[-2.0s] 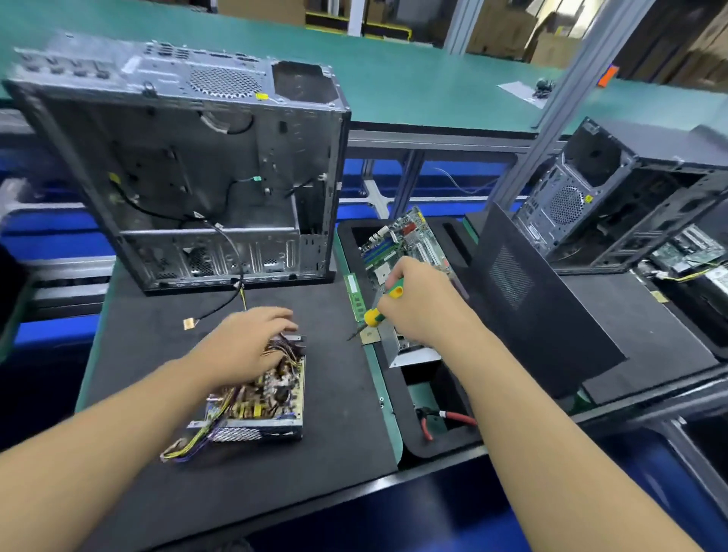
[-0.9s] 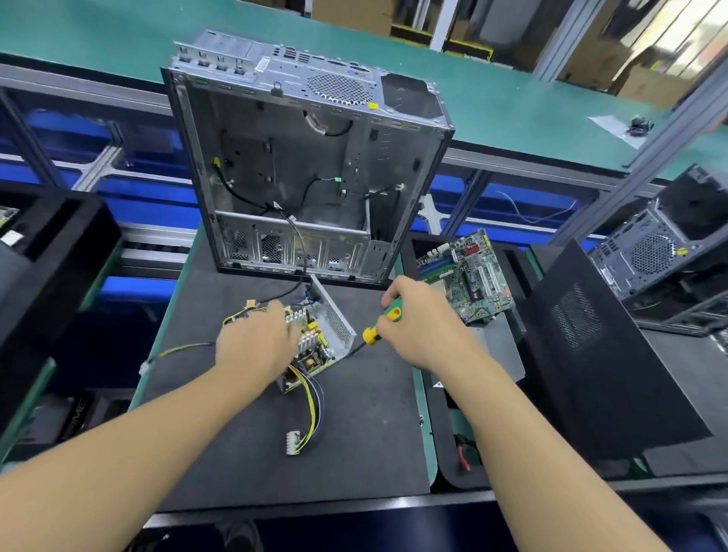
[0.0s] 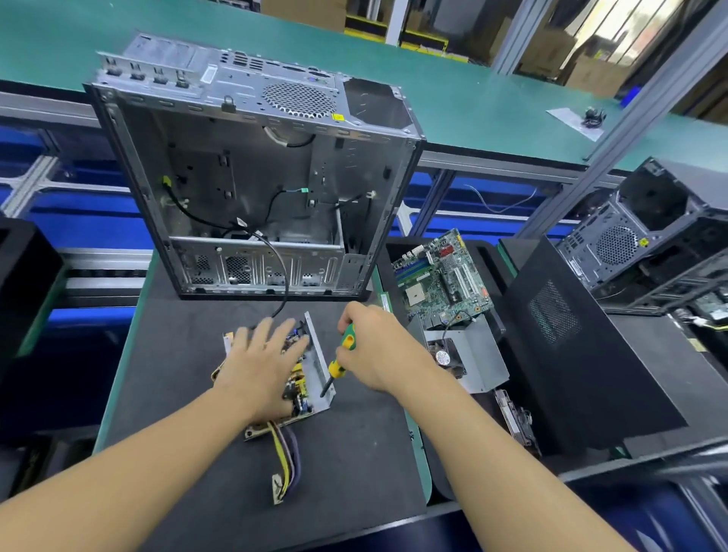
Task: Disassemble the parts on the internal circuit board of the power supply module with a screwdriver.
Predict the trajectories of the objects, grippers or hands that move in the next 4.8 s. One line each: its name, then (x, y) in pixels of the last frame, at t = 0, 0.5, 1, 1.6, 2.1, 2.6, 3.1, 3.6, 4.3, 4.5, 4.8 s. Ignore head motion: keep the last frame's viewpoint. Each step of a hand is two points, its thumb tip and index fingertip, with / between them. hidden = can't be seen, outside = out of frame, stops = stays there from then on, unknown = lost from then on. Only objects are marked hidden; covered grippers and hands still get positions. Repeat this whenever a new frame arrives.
green and yellow screwdriver: (339, 365) (330, 375) (324, 381) (318, 384) (324, 384) (320, 384) (314, 392) (315, 381) (317, 390) stops
left hand: (295, 398)/(307, 332) (292, 410)/(305, 387) stops
right hand: (340, 345)/(341, 330) (335, 359)/(336, 346) (330, 363)/(327, 353) (322, 371)/(322, 359) (328, 373)/(326, 358) (300, 387)/(333, 376) (316, 393)/(311, 370) (302, 384)/(315, 366) (318, 382)/(321, 360) (316, 363)/(333, 354) (317, 385)/(315, 362)

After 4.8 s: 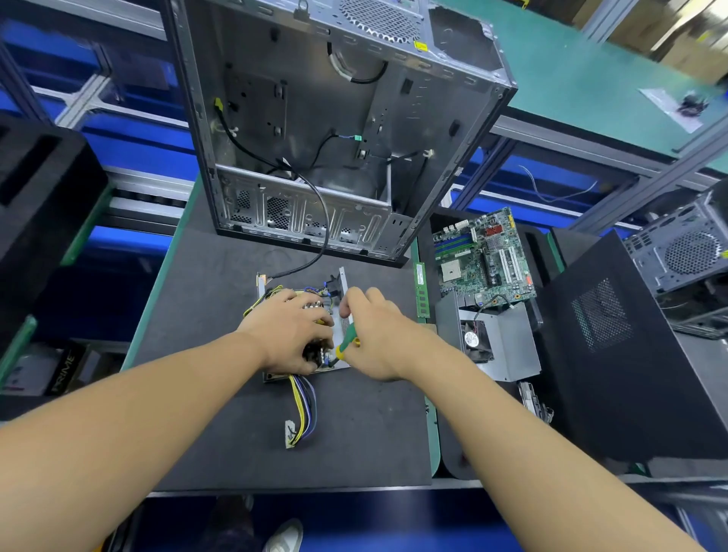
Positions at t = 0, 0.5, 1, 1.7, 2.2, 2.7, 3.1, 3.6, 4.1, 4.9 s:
green and yellow screwdriver: (344, 347) (349, 335) (343, 348) (344, 347) (347, 347) (343, 350) (345, 349) (344, 348) (356, 347) (442, 311)
open power supply module with circuit board and wires: (303, 329) (301, 328) (303, 328) (303, 328) (304, 328) (303, 328) (303, 328) (302, 327) (301, 328) (327, 329)
left hand: (318, 365)/(327, 342) (319, 365)/(330, 341) (319, 364)/(331, 340) (319, 365)/(327, 343) (322, 363)/(331, 339) (320, 364)/(330, 337) (320, 364)/(330, 338) (320, 364)/(331, 339) (321, 365)/(332, 340) (351, 332)/(343, 343)
right hand: (346, 342)/(347, 318) (337, 331)/(352, 316) (338, 317)/(367, 315) (348, 345)/(345, 317) (336, 345)/(349, 321) (334, 324)/(364, 321) (334, 323)/(362, 321) (338, 319)/(363, 319) (361, 315)/(374, 316) (461, 280)/(470, 292)

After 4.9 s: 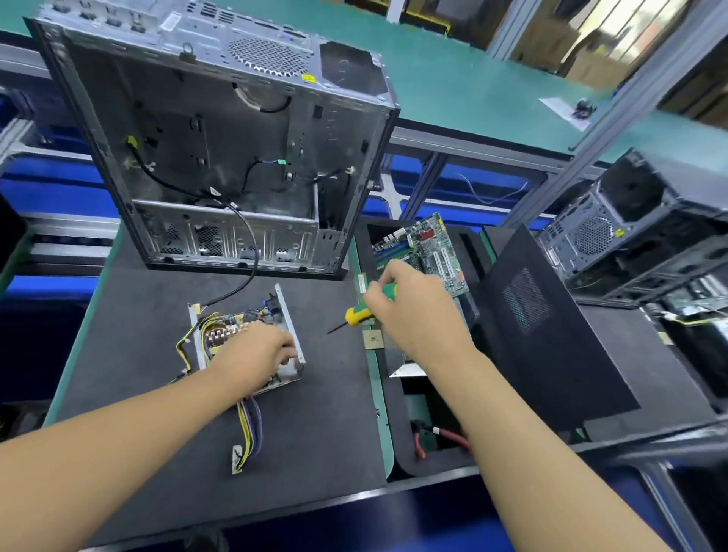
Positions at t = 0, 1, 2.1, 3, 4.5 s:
green and yellow screwdriver: (359, 313) (439, 328) (253, 392) (252, 394) (235, 409)
open power supply module with circuit board and wires: (247, 346) (272, 353) (217, 367) (227, 356) (219, 370)
left hand: (290, 348)/(283, 360) (434, 341)/(429, 365) (235, 354)/(237, 348) (264, 366)/(260, 346) (244, 370)/(256, 351)
right hand: (372, 283)/(383, 293) (461, 299)/(473, 314) (257, 358)/(273, 358) (253, 373)/(269, 368) (248, 407)/(246, 383)

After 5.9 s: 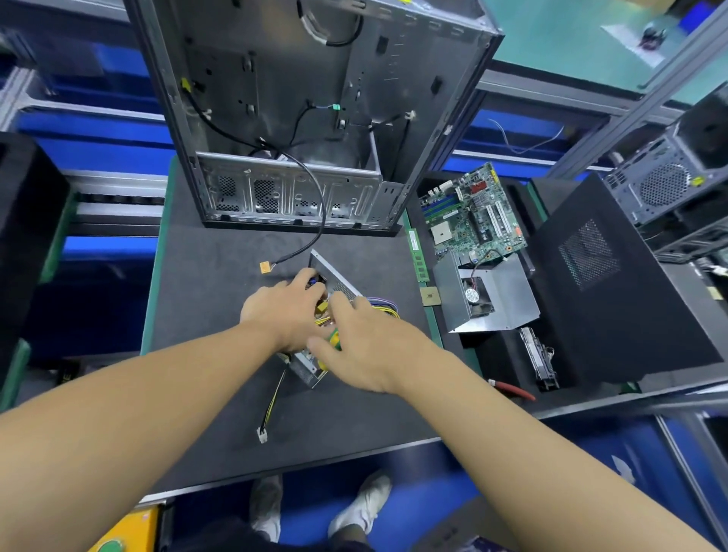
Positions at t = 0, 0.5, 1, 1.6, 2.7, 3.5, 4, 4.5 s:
right hand: (320, 339)/(342, 328) (322, 330)/(343, 321) (315, 329)/(341, 311) (334, 355)/(334, 331) (325, 330)/(343, 311) (341, 362)/(332, 336) (336, 348)/(340, 336) (333, 349)/(333, 335)

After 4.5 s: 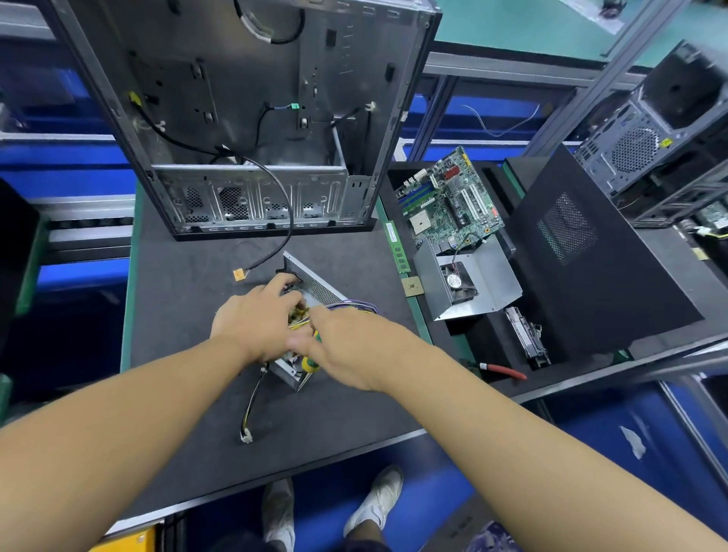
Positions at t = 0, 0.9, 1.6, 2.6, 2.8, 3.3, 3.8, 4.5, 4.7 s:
green and yellow screwdriver: (309, 363) (332, 358) (324, 363) (323, 360) (322, 363) (331, 355) (332, 368) (354, 379) (360, 378)
open power supply module with circuit board and wires: (288, 324) (288, 324) (289, 323) (290, 324) (290, 325) (290, 325) (289, 322) (277, 311) (277, 311)
left hand: (304, 326)/(302, 309) (317, 320)/(302, 308) (316, 318)/(303, 308) (315, 319)/(303, 313) (315, 319)/(304, 315) (316, 319)/(305, 315) (308, 310)/(290, 326) (301, 300)/(286, 318) (300, 302)/(286, 318)
right hand: (305, 348)/(307, 334) (335, 326)/(347, 334) (327, 335)/(336, 337) (325, 328)/(332, 340) (325, 330)/(332, 342) (342, 326)/(342, 328) (328, 363)/(324, 355) (306, 364)/(303, 363) (308, 365)/(303, 367)

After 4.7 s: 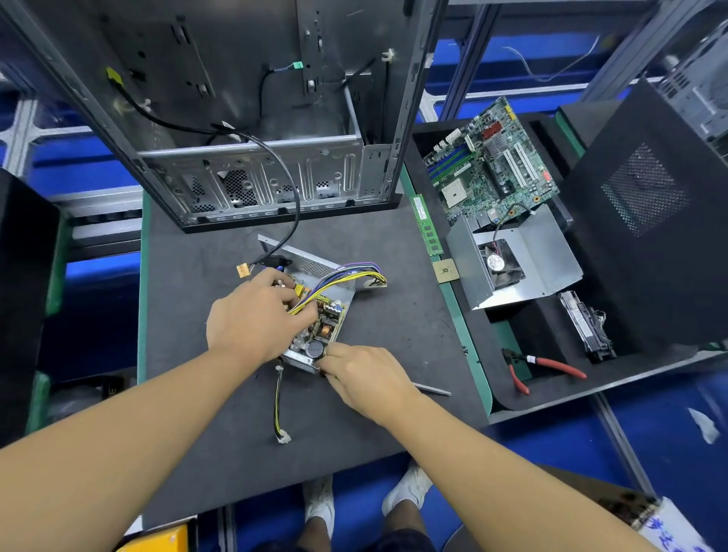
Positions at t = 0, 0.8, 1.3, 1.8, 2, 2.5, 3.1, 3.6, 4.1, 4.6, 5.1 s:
green and yellow screwdriver: (387, 380) (367, 355) (402, 378) (400, 388) (395, 388) (356, 345) (538, 319) (526, 314) (443, 318) (405, 289) (367, 319)
open power supply module with circuit board and wires: (290, 310) (289, 312) (289, 311) (294, 309) (294, 310) (293, 311) (312, 309) (338, 310) (336, 310) (332, 314) (298, 321)
left hand: (315, 298)/(301, 316) (311, 319)/(293, 311) (302, 298)/(286, 302) (303, 291)/(295, 301) (302, 294)/(288, 302) (304, 306)/(289, 316) (332, 310)/(315, 319) (357, 311)/(345, 315) (340, 307)/(323, 306) (358, 350)/(314, 290) (267, 337)/(266, 246)
right hand: (329, 367)/(323, 368) (350, 354)/(352, 346) (330, 334)/(343, 340) (325, 345)/(338, 353) (326, 342)/(341, 355) (350, 343)/(350, 346) (535, 317)/(523, 319) (525, 311)/(515, 317) (435, 314)/(425, 315) (388, 281)/(390, 287) (358, 311)/(369, 322)

